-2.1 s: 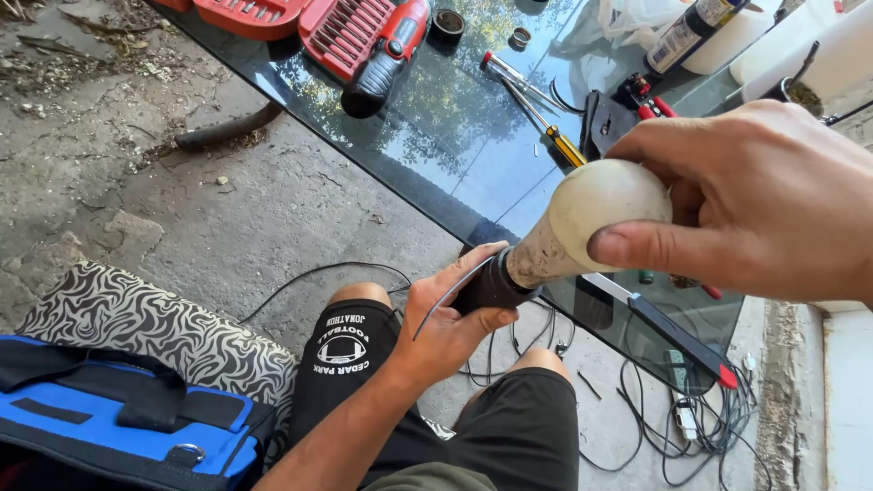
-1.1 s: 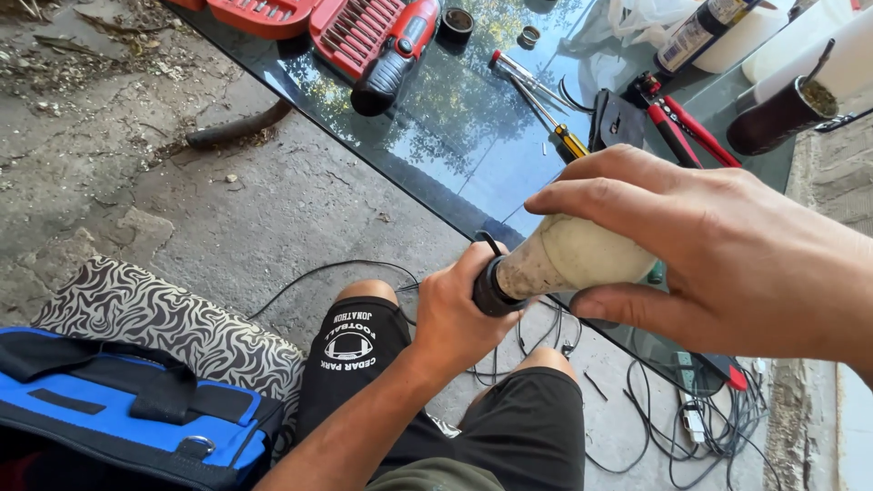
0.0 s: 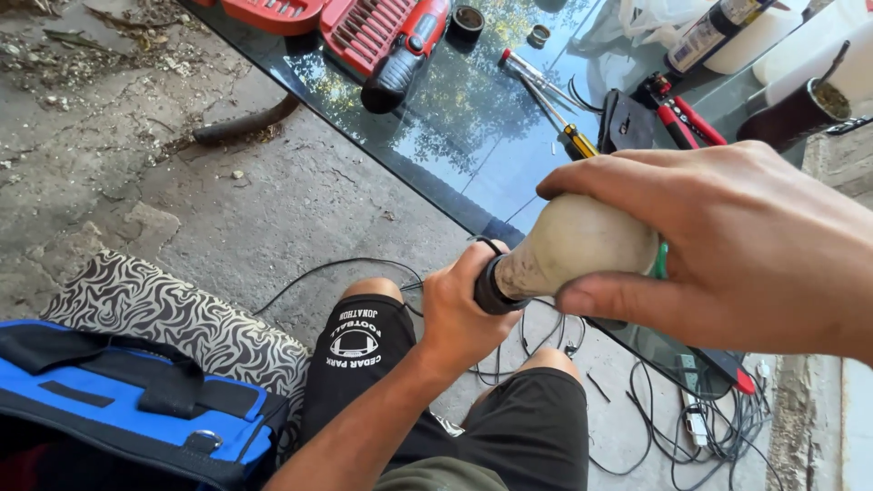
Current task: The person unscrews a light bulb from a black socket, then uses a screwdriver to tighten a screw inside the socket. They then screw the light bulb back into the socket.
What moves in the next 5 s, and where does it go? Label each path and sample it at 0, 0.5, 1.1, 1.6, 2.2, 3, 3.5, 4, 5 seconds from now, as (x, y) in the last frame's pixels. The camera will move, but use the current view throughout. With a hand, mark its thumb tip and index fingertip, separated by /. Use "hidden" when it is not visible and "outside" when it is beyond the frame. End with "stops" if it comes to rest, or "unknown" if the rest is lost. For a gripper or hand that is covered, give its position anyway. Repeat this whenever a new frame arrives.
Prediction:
white light bulb: (576, 248) (568, 234) (570, 255) (573, 267) (578, 253) (563, 229) (566, 216) (558, 225) (675, 201)
black lamp socket: (494, 286) (490, 284) (490, 283) (492, 286) (492, 280) (491, 277) (492, 279) (494, 283) (485, 308)
black zip tie: (491, 245) (484, 243) (486, 236) (488, 241) (488, 235) (485, 228) (485, 225) (490, 227) (472, 261)
left hand: (517, 297)/(505, 259) (515, 296)/(500, 261) (519, 298)/(503, 256) (518, 300)/(500, 270) (515, 298)/(502, 253) (518, 297)/(499, 246) (517, 299)/(500, 251) (518, 303)/(502, 260) (522, 325)/(509, 281)
right hand: (562, 310)/(549, 184) (539, 273)/(562, 193) (555, 340)/(563, 200) (623, 329)/(525, 236) (572, 319)/(544, 166) (578, 309)/(532, 151) (563, 306)/(526, 134) (589, 283)/(527, 187) (722, 205)/(714, 135)

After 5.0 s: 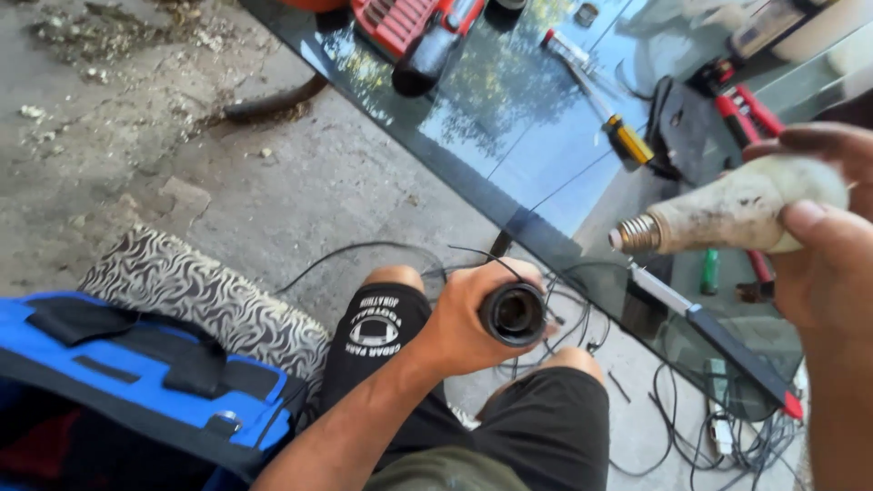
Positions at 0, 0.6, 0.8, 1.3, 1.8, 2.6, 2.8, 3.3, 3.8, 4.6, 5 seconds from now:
white light bulb: (737, 210) (639, 215) (629, 195) (623, 185) stops
black lamp socket: (513, 314) (511, 328) (500, 348) (488, 350) (481, 328) (493, 338) (496, 334) (498, 329) (504, 330) (505, 338) (499, 326)
black zip tie: (502, 263) (510, 278) (496, 302) (477, 303) (480, 285) (496, 296) (501, 293) (503, 286) (507, 288) (524, 289) (505, 288)
left hand: (553, 335)/(540, 287) (549, 360)/(539, 311) (536, 383)/(529, 333) (523, 380)/(516, 337) (517, 357)/(502, 311) (518, 342)/(517, 324) (523, 346)/(521, 319) (530, 350)/(522, 316) (539, 348)/(526, 310) (535, 344)/(517, 330) (537, 345)/(523, 311)
right hand: (795, 218)/(790, 136) (653, 219)/(690, 195) (624, 205)/(674, 181) (613, 209)/(648, 155) (634, 230)/(639, 228) (504, 420)/(494, 341) (518, 402)/(507, 332) (525, 362)/(525, 345) (515, 343)/(526, 330) (538, 352)/(559, 365) (555, 323)/(561, 314)

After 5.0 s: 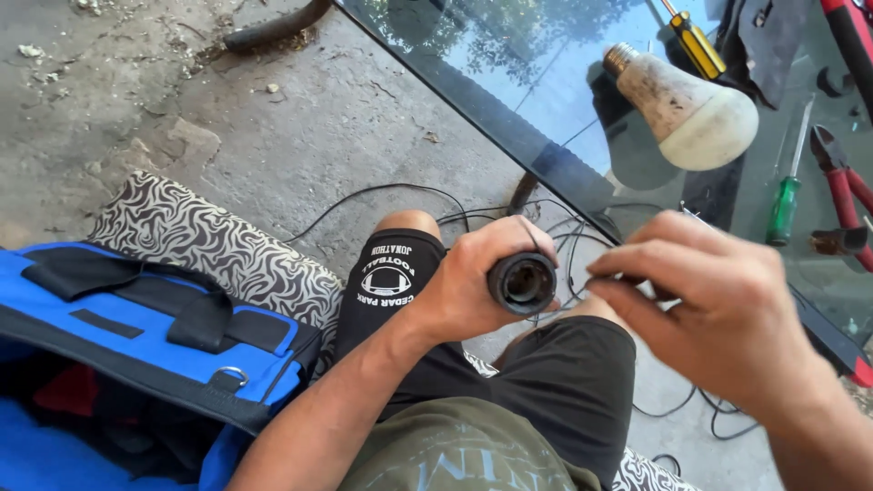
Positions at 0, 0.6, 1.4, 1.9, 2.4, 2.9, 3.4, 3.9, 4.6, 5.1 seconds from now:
white light bulb: (689, 110) (689, 110) (729, 58) outside (727, 13) stops
black lamp socket: (522, 282) (521, 302) (524, 231) (498, 225) (521, 209) (513, 209) (552, 270) (524, 330) (505, 304) (510, 286)
black zip tie: (531, 237) (511, 252) (511, 180) (484, 177) (512, 163) (494, 159) (548, 214) (528, 279) (505, 245) (497, 220)
small rusty socket insert: (838, 241) (838, 241) (838, 241) (838, 241) (838, 241) (838, 241) outside (615, 355) (623, 331) (738, 202)
left hand: (567, 304)/(552, 265) (561, 306)/(549, 283) (570, 267)/(551, 223) (549, 256)/(528, 217) (566, 244)/(545, 205) (558, 241)/(541, 204) (596, 303)/(585, 255) (558, 360)/(549, 320) (550, 346)/(526, 301) (546, 301)/(524, 265)
right hand: (590, 281)/(599, 270) (559, 328)/(564, 320) (703, 109)/(760, 25) (703, 38)/outside outside outside outside (606, 365)/(606, 352) (615, 344)/(624, 341) (730, 214)/(754, 209)

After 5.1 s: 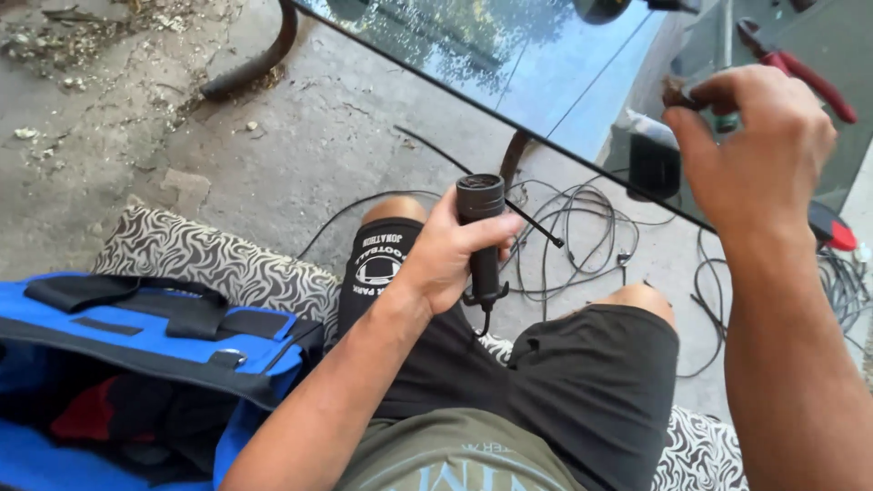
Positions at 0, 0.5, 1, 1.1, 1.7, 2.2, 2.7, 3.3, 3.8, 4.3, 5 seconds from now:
black lamp socket: (482, 218) (518, 200) (551, 314) (557, 339) (520, 306) (531, 264) (543, 295) (572, 302) (552, 305) (552, 275) (555, 228)
black zip tie: (464, 169) (493, 154) (570, 257) (580, 270) (653, 158) (725, 46) stops
small rusty socket insert: (679, 95) (662, 102) (662, 102) (662, 102) (662, 102) (662, 102) (662, 102) (662, 102) (662, 102) (662, 102) (671, 86)
left hand: (516, 221)/(493, 198) (552, 238)/(526, 188) (565, 348)/(556, 309) (560, 358)/(557, 338) (548, 331)/(544, 296) (541, 293)/(550, 172) (552, 328)/(544, 268) (570, 334)/(587, 287) (534, 343)/(566, 289) (568, 353)/(565, 255) (601, 258)/(561, 211)
right hand: (675, 109)/(695, 97) (587, 215)/(598, 183) (596, 296)/(594, 285) (600, 308)/(599, 282) (749, 139)/(753, 123) (569, 253)/(572, 243) (566, 299)/(565, 285) (587, 324)/(579, 310) (561, 329)/(556, 314) (572, 308)/(584, 275) (675, 97)/(679, 75)

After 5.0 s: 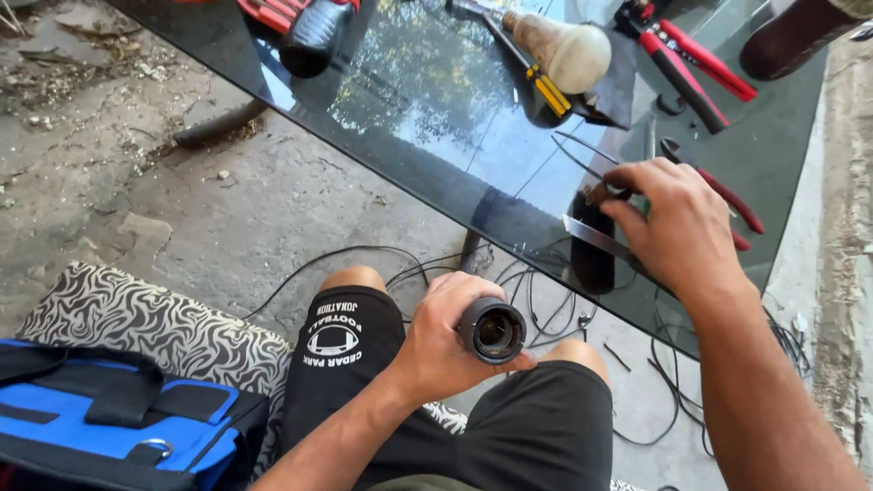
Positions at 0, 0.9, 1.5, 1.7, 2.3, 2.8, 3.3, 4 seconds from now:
small rusty socket insert: (604, 194) (522, 322) (516, 315) (508, 314) (509, 321) stops
left hand: (533, 366)/(500, 311) (491, 338)/(496, 305) (488, 329)/(491, 306) (483, 330)/(489, 305) (488, 343)/(493, 328) (480, 363)/(487, 345) (486, 368)/(500, 345) (476, 373)/(477, 356)
right hand: (608, 203)/(612, 184) (530, 338)/(532, 302) (527, 324)/(528, 318) (515, 317)/(518, 319) (519, 317)/(528, 334) (522, 322)/(514, 328) (526, 322)/(529, 318) (519, 326)/(517, 323)

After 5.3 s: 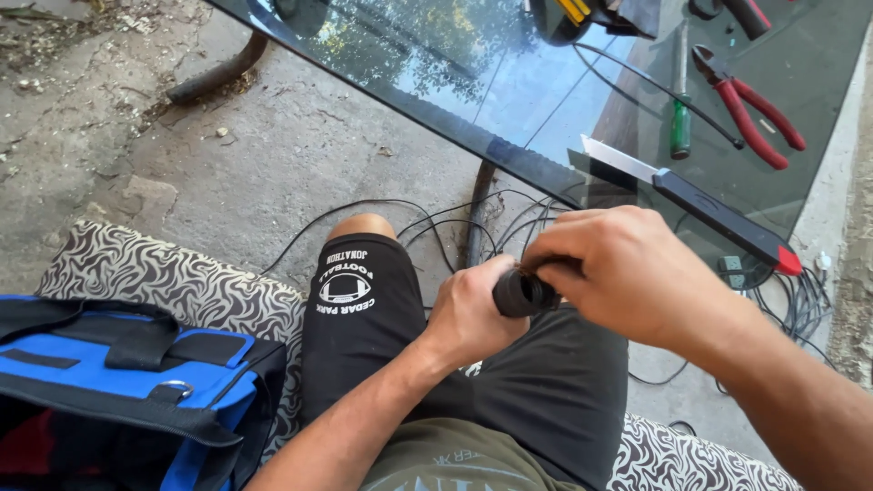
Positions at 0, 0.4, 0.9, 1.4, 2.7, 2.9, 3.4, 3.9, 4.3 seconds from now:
black lamp socket: (522, 292) (512, 285) (511, 278) (495, 285) (496, 294) (508, 280) (511, 278) (506, 270) (517, 298)
small rusty socket insert: (529, 269) (512, 271) (507, 281) (491, 285) (507, 270) (509, 268) (511, 261) (507, 255) hidden
left hand: (516, 307)/(505, 296) (509, 307)/(510, 272) (525, 302)/(509, 261) (515, 330)/(500, 271) (495, 259)/(477, 299) (496, 235)/(479, 287) (496, 231)/(486, 288) (493, 221)/(494, 281) (523, 241)/(516, 299)
right hand: (554, 271)/(535, 276) (524, 269)/(524, 251) (548, 270)/(538, 262) (531, 268)/(519, 264) (522, 304)/(517, 287) (539, 274)/(531, 269) (533, 261)/(530, 260) (526, 260)/(534, 257) (534, 278)/(525, 258)

